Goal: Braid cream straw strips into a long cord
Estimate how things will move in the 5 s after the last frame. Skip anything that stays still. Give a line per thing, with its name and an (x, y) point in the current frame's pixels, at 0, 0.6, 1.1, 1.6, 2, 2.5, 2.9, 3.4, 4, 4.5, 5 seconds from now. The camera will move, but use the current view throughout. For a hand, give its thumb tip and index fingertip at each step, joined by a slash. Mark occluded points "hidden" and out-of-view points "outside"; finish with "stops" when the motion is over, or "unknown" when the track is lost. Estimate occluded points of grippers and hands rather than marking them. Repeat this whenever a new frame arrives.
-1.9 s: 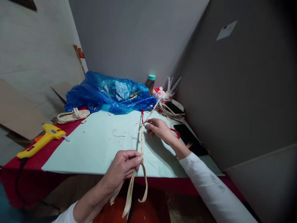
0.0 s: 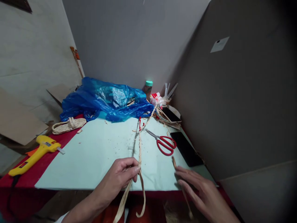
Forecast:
braided cream straw cord: (140, 149) (149, 149) (150, 146) (145, 134) (144, 129) (147, 132) (146, 131) (144, 132) (144, 132) (143, 128) (142, 128)
red string: (140, 125) (140, 125) (143, 126) (144, 122) (145, 119) (146, 120) (145, 119) (144, 120) (143, 120) stops
left hand: (142, 167)/(138, 176) (148, 167)/(146, 175) (148, 150)/(146, 156) (147, 132)/(146, 132) (146, 130)/(146, 130) (148, 129)/(145, 128) (147, 127)/(145, 125) (147, 125)/(145, 125) (146, 126)/(145, 124) (144, 125)/(143, 123) (142, 125)/(142, 122)
right hand: (181, 184)/(176, 179) (150, 129)/(148, 126) (150, 127)/(148, 128) (149, 126)/(148, 123) (146, 127)/(145, 122) (152, 120)/(153, 120) (149, 125)/(145, 121) (149, 126)/(147, 127) (147, 126)/(147, 126) (145, 122)/(148, 115) (144, 126)/(143, 123)

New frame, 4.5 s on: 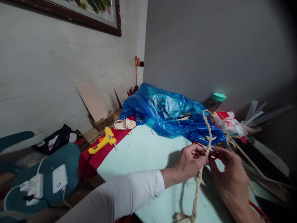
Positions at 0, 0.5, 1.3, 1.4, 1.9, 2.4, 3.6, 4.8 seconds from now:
braided cream straw cord: (203, 164) (202, 163) (201, 161) (200, 161) (200, 165) (203, 168) (210, 172) (204, 162)
red string: (200, 146) (201, 147) (197, 145) (196, 144) (206, 150) (208, 150) (207, 152) (207, 158)
left hand: (207, 161)/(207, 157) (204, 159)/(204, 155) (201, 158)/(201, 155) (202, 158)/(201, 155) (209, 157)/(206, 156) (212, 160)/(212, 157) (215, 169)/(215, 170) (209, 161)/(211, 162)
right hand: (210, 157)/(215, 148) (207, 162)/(203, 155) (206, 161)/(201, 153) (206, 161)/(201, 156) (212, 159)/(208, 160) (216, 162)/(210, 162) (216, 158)/(218, 157) (227, 162)/(224, 162)

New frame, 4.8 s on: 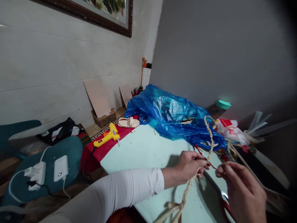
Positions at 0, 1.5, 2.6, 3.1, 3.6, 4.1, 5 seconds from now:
braided cream straw cord: (204, 165) (202, 166) (200, 166) (196, 166) (193, 165) (193, 164) (194, 162)
red string: (207, 161) (199, 150) (200, 153) (204, 156) (208, 159) (203, 154) (197, 150)
left hand: (209, 164)/(210, 165) (203, 161)/(205, 160) (201, 164)/(200, 162) (205, 160)/(203, 159) (202, 159)/(197, 159) (201, 158)/(198, 156) (196, 160)/(196, 161)
right hand: (227, 167)/(223, 167) (205, 164)/(209, 153) (205, 167)/(204, 166) (209, 167)/(206, 168) (213, 170)/(211, 174) (208, 153)/(202, 153) (196, 164)/(192, 162)

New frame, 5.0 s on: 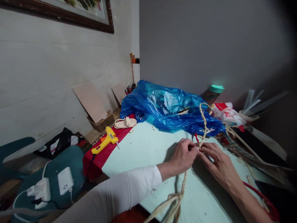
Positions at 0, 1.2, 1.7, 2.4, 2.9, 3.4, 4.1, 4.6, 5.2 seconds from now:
braided cream straw cord: (196, 152) (194, 152) (194, 152) (196, 153) (194, 152) (194, 154) (196, 151) (192, 151) (190, 155)
red string: (197, 139) (204, 140) (204, 139) (207, 142) (206, 141) (205, 144) (208, 140) (206, 143) (200, 147)
left hand: (197, 149)/(197, 150) (201, 144)/(198, 144) (204, 145)/(199, 143) (207, 148)/(200, 145) (205, 147)/(200, 145) (205, 150)/(200, 148) (202, 146)/(196, 146) (202, 145)/(194, 143) (205, 151)/(198, 152)
right hand: (198, 153)/(194, 151) (206, 147)/(201, 146) (205, 147)/(201, 146) (206, 149)/(203, 147) (210, 151)/(205, 150) (206, 157)/(205, 162) (208, 144)/(207, 138) (202, 147)/(203, 147) (199, 159)/(196, 163)

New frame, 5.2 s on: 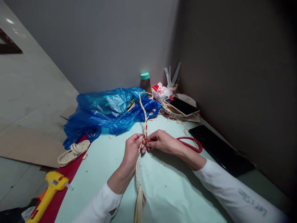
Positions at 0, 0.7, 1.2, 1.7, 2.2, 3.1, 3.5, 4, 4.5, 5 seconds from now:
braided cream straw cord: (141, 146) (140, 139) (137, 141) (135, 142) (139, 136) (132, 140) (139, 139) (138, 132) (139, 132) (135, 132)
red string: (146, 133) (145, 127) (140, 126) (142, 126) (140, 125) (135, 127) (143, 125) (142, 123) (141, 122) (145, 125)
left hand: (146, 135)/(145, 139) (143, 133)/(143, 132) (140, 130)/(139, 128) (141, 130)/(139, 130) (142, 133)/(143, 130) (132, 128)/(132, 127) (142, 132)/(141, 131) (137, 133)/(140, 132) (138, 133)/(142, 131) (137, 131)/(138, 131)
right hand: (149, 144)/(148, 148) (152, 131)/(150, 134) (142, 125)/(140, 128) (143, 128)/(143, 130) (140, 125)/(139, 127) (141, 129)/(141, 125) (142, 129)/(140, 123) (138, 127)/(136, 134) (139, 129)/(138, 130) (141, 128)/(141, 129)

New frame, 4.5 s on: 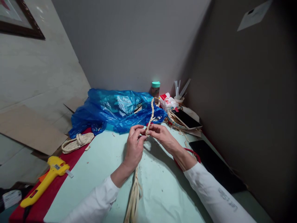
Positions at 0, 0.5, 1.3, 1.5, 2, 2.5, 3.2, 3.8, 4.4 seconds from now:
braided cream straw cord: (146, 135) (142, 134) (138, 141) (141, 141) (146, 141) (139, 143) (155, 133) (152, 129) (154, 127)
red string: (149, 126) (152, 129) (145, 129) (148, 129) (152, 128) (156, 125) (154, 128) (153, 130) (148, 132)
left hand: (145, 135)/(149, 135) (144, 133)/(145, 133) (144, 132)/(141, 132) (145, 133)/(145, 133) (152, 139)/(149, 138) (144, 134)/(142, 133) (156, 129)/(154, 129) (154, 135)/(155, 138) unknown
right hand: (147, 132)/(145, 132) (148, 132)/(148, 132) (147, 134)/(151, 133) (146, 136)/(148, 135) (153, 129)/(155, 128) (163, 124)/(163, 122) (153, 130)/(158, 136) (158, 131)/(158, 135) (149, 135)/(145, 133)

